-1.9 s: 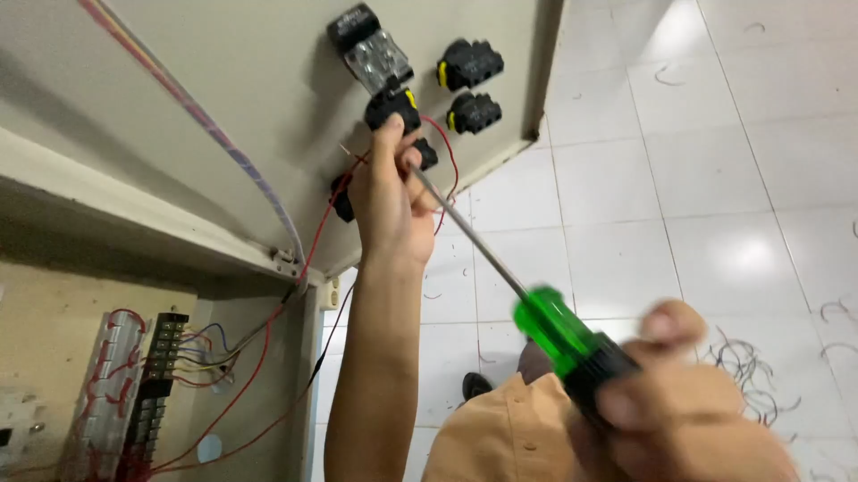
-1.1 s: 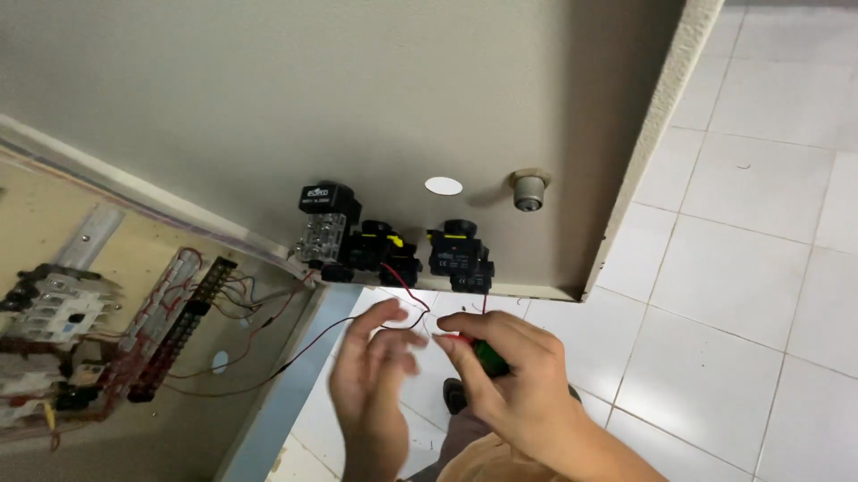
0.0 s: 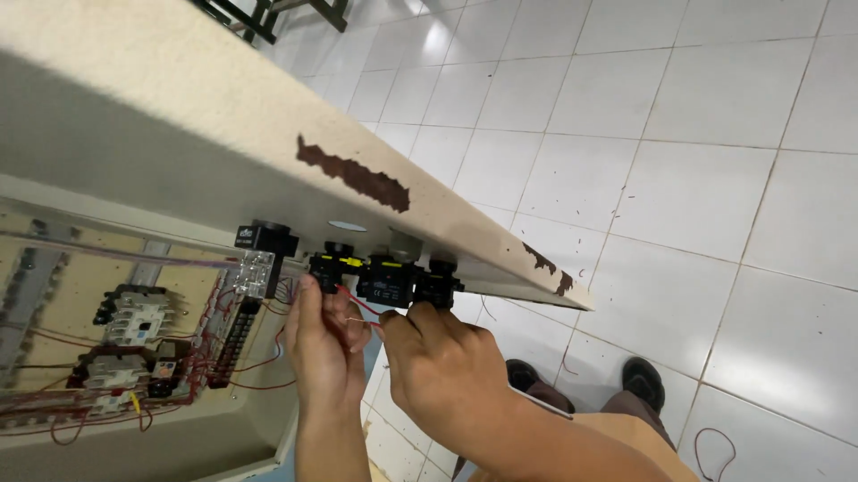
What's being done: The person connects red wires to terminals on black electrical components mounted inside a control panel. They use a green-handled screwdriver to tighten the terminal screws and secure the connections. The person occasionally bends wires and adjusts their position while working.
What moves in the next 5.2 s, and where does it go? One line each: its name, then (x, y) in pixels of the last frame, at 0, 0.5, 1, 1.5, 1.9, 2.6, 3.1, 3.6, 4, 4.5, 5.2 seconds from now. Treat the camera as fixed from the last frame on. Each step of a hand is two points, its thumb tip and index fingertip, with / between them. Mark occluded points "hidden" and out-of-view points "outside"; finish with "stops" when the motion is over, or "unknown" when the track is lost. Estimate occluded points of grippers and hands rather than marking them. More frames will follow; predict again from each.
green-handled screwdriver: (534, 400) (500, 389) (463, 377) hidden hidden hidden hidden hidden hidden hidden hidden
short red wire: (377, 325) (387, 351) (405, 353) (432, 365) (411, 368) (375, 265) (368, 277) (361, 275) (363, 275) (355, 279) (353, 278)
left hand: (306, 278)/(333, 309) (322, 305)/(356, 320) (377, 350)/(398, 347) (323, 385)/(349, 392) (374, 371)/(359, 359) (320, 243)/(332, 274) (321, 257)/(326, 277) (318, 261)/(325, 292) (320, 261)/(325, 291) (328, 263)/(329, 292) (327, 261)/(327, 299)
right hand: (385, 327)/(394, 329) (401, 348)/(411, 343) (413, 358)/(416, 358) (449, 366)/(439, 376) (415, 375)/(417, 371) (399, 273)/(396, 272) (383, 281)/(385, 295) (384, 283)/(370, 285) (387, 284)/(378, 288) (375, 283)/(365, 287) (374, 289)/(365, 288)

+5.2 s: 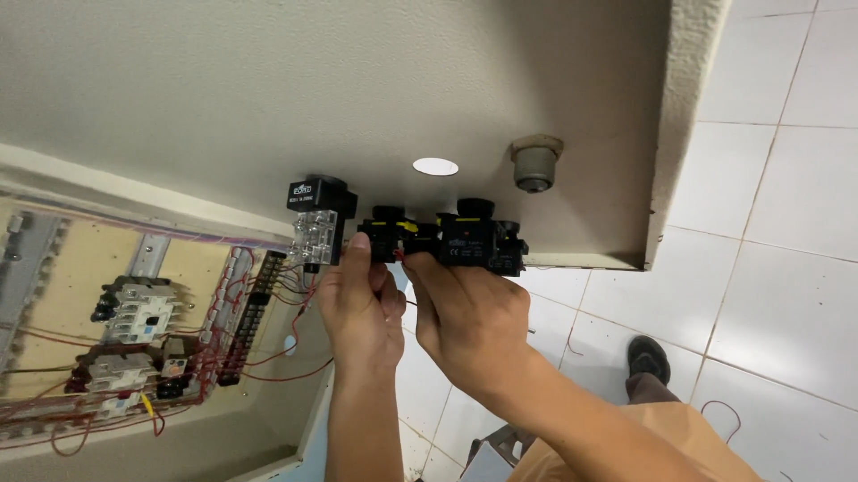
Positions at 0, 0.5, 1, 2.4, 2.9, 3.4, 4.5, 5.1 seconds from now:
green-handled screwdriver: hidden hidden (435, 267) (446, 261) (428, 331) (409, 406) (355, 376) (385, 373)
short red wire: (401, 254) (395, 261) (391, 224) (400, 195) (407, 191) (415, 196) stops
left hand: (361, 238)/(364, 280) (350, 241)/(373, 285) (371, 238)/(402, 238) (392, 191)/(392, 228) (390, 183)/(408, 186) (396, 190)/(413, 179) (399, 184)/(415, 181) (400, 183)/(417, 183)
right hand: (424, 267)/(414, 266) (418, 272)/(409, 267) (409, 227)/(396, 224) (437, 214)/(440, 228) unknown

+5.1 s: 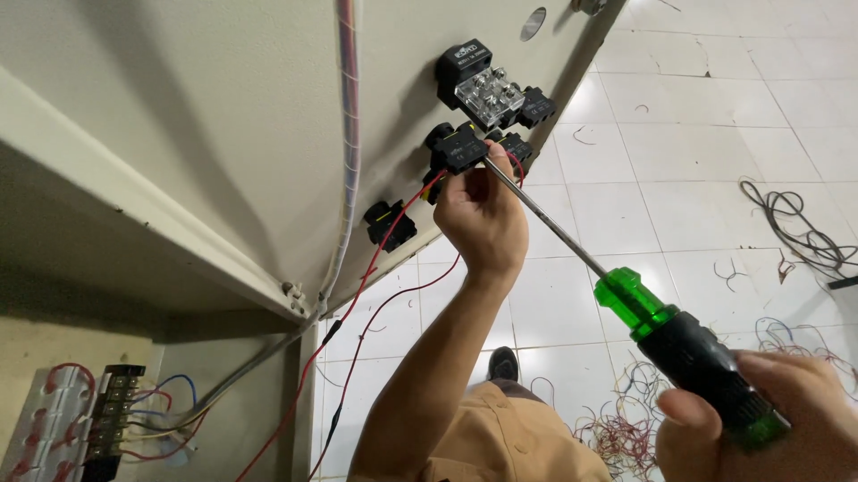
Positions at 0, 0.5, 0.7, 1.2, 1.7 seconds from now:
left hand: (495, 151)/(502, 153) (491, 151)/(499, 152) (492, 151)/(502, 153) (494, 148)/(511, 166) (496, 151)/(513, 167)
right hand: (688, 382)/(771, 365) (700, 369)/(739, 340) (685, 385)/(723, 388) (694, 365)/(766, 380) (668, 385)/(767, 397)

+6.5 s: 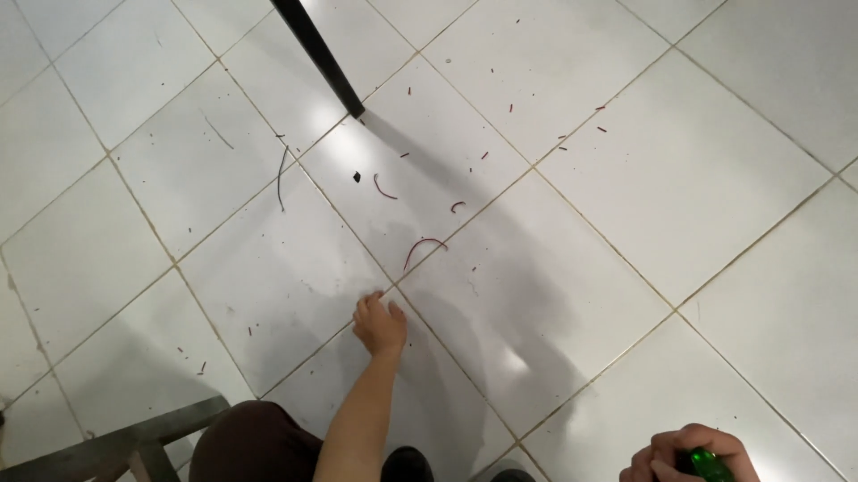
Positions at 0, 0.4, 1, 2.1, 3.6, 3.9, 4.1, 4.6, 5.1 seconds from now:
green-handled screwdriver: hidden (699, 444) outside hidden hidden hidden hidden hidden hidden
short red wire: (422, 242) (457, 256) outside hidden hidden hidden hidden hidden hidden
left hand: (390, 302)/(381, 293) (438, 272)/(442, 279) outside unknown

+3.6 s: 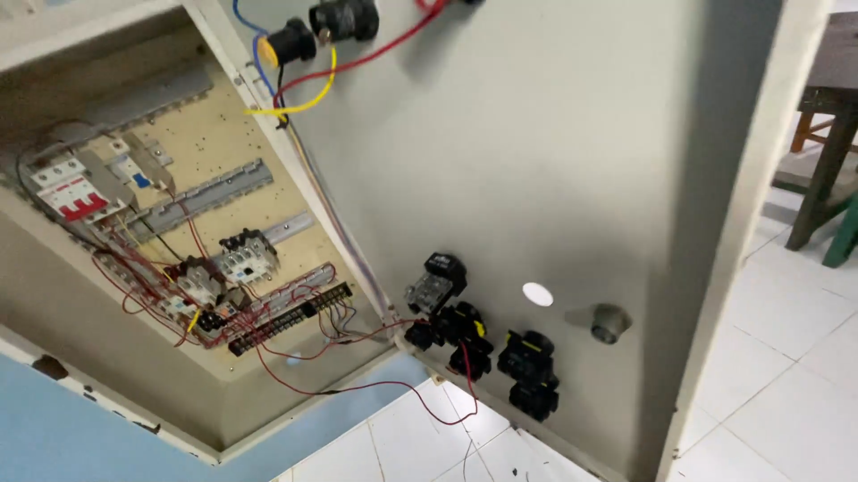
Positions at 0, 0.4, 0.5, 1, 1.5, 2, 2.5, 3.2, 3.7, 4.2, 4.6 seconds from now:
green-handled screwdriver: hidden hidden hidden outside outside outside outside (574, 419) (558, 408) stops
short red wire: hidden hidden hidden outside outside outside outside (548, 345) (535, 341) stops

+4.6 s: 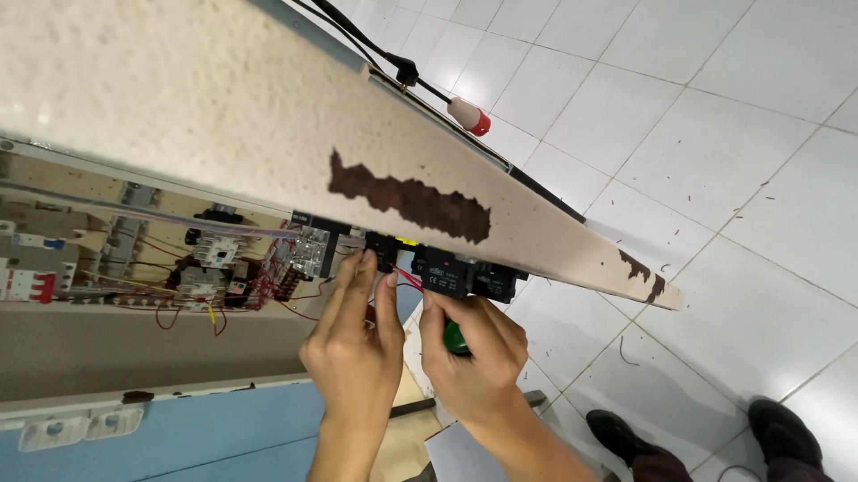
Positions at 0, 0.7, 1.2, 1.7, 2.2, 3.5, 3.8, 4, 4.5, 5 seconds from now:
green-handled screwdriver: (457, 337) (445, 329) (446, 316) (450, 301) (432, 319) outside outside (306, 434) (290, 411) (263, 412)
short red wire: (412, 281) (406, 275) (404, 266) hidden hidden (394, 262) (379, 275) (387, 271) (390, 270) (394, 264)
left hand: (388, 277)/(370, 260) (389, 279)/(371, 260) (394, 274)/(374, 254) (384, 271)/(388, 255) (379, 269)/(358, 236) (378, 246)/(396, 277) (365, 250)/(380, 291) (370, 250)/(391, 271) (367, 246)/(389, 244) (374, 241)/(395, 244)
right hand: (435, 291)/(432, 291) (425, 284)/(421, 294) (425, 274)/(419, 281) (419, 263)/(418, 272) (410, 244)/(414, 239) outside outside outside (303, 433)/(280, 458) (267, 461)/(262, 475)

